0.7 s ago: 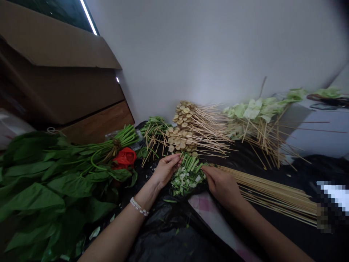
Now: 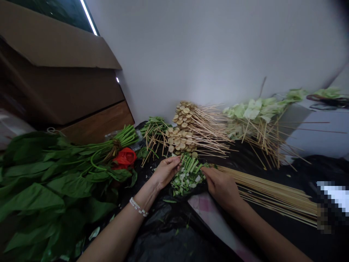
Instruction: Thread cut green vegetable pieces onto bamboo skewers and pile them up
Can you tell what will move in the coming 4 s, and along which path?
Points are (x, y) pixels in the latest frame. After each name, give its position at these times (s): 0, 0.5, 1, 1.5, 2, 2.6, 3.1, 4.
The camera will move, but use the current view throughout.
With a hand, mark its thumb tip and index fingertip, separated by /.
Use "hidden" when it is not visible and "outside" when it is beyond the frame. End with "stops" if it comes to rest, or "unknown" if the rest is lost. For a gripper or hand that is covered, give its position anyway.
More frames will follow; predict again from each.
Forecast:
bamboo skewer with green stem pieces: (194, 165) (194, 162) (184, 140) (157, 116) (152, 122) (152, 115) stops
bundle of bare bamboo skewers: (269, 194) (269, 194) (269, 194) (269, 194) (269, 194) (269, 194) (256, 181) (261, 182)
black plastic sheet: (172, 223) (172, 223) (172, 223) (172, 223) (172, 223) (172, 223) (182, 230) (187, 233)
left hand: (182, 161)/(182, 158) (183, 159)/(182, 162) (176, 146)/(178, 143) (170, 123)/(173, 130) (151, 122)/(150, 127) (181, 181)/(187, 181) (212, 204)/(222, 204) (207, 212)/(209, 217)
right hand: (207, 175)/(199, 170) (206, 172)/(199, 168) (215, 165)/(208, 162) (210, 168)/(207, 158) (210, 168)/(205, 161) (242, 154)/(235, 153) (256, 189)/(250, 170) (268, 184)/(257, 181)

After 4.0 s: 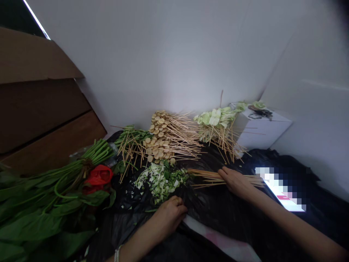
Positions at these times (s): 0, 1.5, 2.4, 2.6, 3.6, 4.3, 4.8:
black plastic sheet: (169, 237) (168, 239) (192, 237) (201, 236) (153, 235) (151, 242) (156, 233)
left hand: (185, 214)/(186, 218) (187, 198)/(188, 199) (198, 222)/(193, 206) (191, 232)/(195, 222) (151, 188)/(155, 188) (149, 198)/(154, 199) (150, 197)/(155, 190)
right hand: (227, 179)/(221, 178) (212, 223)/(208, 211) (227, 219)/(215, 216) (225, 220)/(216, 216) (160, 204)/(157, 203) (158, 206)/(156, 207) (171, 190)/(167, 191)

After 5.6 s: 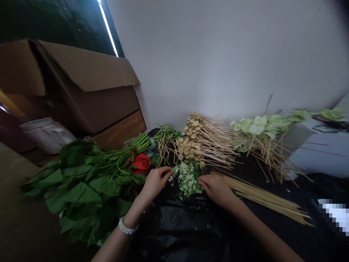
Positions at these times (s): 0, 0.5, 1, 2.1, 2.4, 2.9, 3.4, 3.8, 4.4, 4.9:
bamboo skewer with green stem pieces: (165, 129) (162, 127) (166, 129) (212, 145) (204, 166) (197, 180) (197, 172) (193, 179) (195, 185) (190, 190)
short green stem piece: hidden hidden hidden (213, 219) (172, 148) (176, 151) hidden hidden hidden hidden
left hand: (174, 173)/(175, 172) (153, 120)/(154, 121) (164, 125)/(164, 126) (215, 229)/(223, 235) (171, 156)/(175, 153) (174, 156)/(178, 154) (191, 167)/(193, 177) (194, 173)/(193, 181) (184, 159)/(194, 173) (183, 160)/(190, 166)
right hand: (200, 181)/(199, 186) (198, 182)/(199, 189) (205, 185)/(207, 192) (215, 155)/(206, 153) (215, 181)/(202, 184) (211, 201)/(197, 205) (201, 194)/(191, 197) (197, 206)/(187, 212) (199, 201)/(190, 210) (192, 206)/(184, 214)

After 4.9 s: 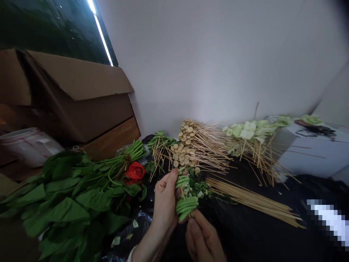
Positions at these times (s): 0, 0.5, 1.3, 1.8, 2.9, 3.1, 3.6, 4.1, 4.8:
bamboo skewer with green stem pieces: (185, 199) (185, 201) (183, 203) (184, 206) (196, 184) (196, 185) (186, 199) stops
short green stem piece: hidden hidden hidden hidden (165, 180) (169, 181) (174, 172) (178, 171) (179, 173)
left hand: (178, 169)/(185, 174) (175, 174)/(180, 187) (176, 174)/(180, 179) (178, 177)/(183, 189) (163, 166)/(170, 163) (169, 173)/(172, 166) (173, 174)/(173, 167) (178, 176)/(176, 170) (177, 176)/(176, 171)
right hand: (188, 218)/(179, 227) (186, 219)/(180, 233) (186, 220)/(183, 236) unknown

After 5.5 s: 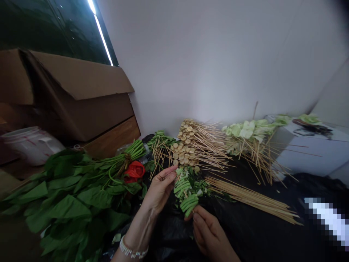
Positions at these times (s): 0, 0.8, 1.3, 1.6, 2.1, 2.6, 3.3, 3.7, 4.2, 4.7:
bamboo skewer with green stem pieces: (186, 197) (186, 198) (206, 174) (204, 169) (190, 178) (201, 174) (198, 164) (161, 120) (163, 132) (159, 141)
short green stem piece: (179, 171) (180, 174) (204, 154) (204, 150) (186, 162) (200, 153) (199, 142) (160, 102) (165, 125) hidden
left hand: (178, 174)/(177, 167) (179, 180)/(180, 168) (194, 201)/(199, 206) (196, 202)/(199, 205) (193, 181)/(191, 180) (191, 193)/(197, 198) (199, 203)/(196, 207) (165, 140)/(163, 142) (165, 139)/(161, 141) unknown
right hand: (193, 213)/(187, 223) (193, 215)/(188, 226) (204, 183)/(199, 186) (202, 177)/(197, 179) (191, 191)/(189, 200) (199, 183)/(193, 185) (200, 179)/(193, 176) (204, 190)/(200, 188) (202, 192)/(198, 190) (202, 193)/(198, 191)

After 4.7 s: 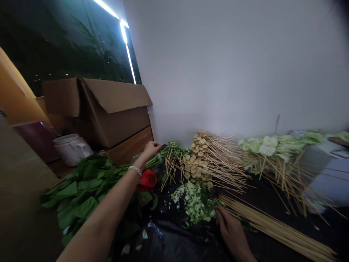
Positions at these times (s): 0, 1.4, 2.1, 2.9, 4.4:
tied bunch of leafy greens: (98, 191) (105, 196) (104, 201) (106, 198) (104, 200)

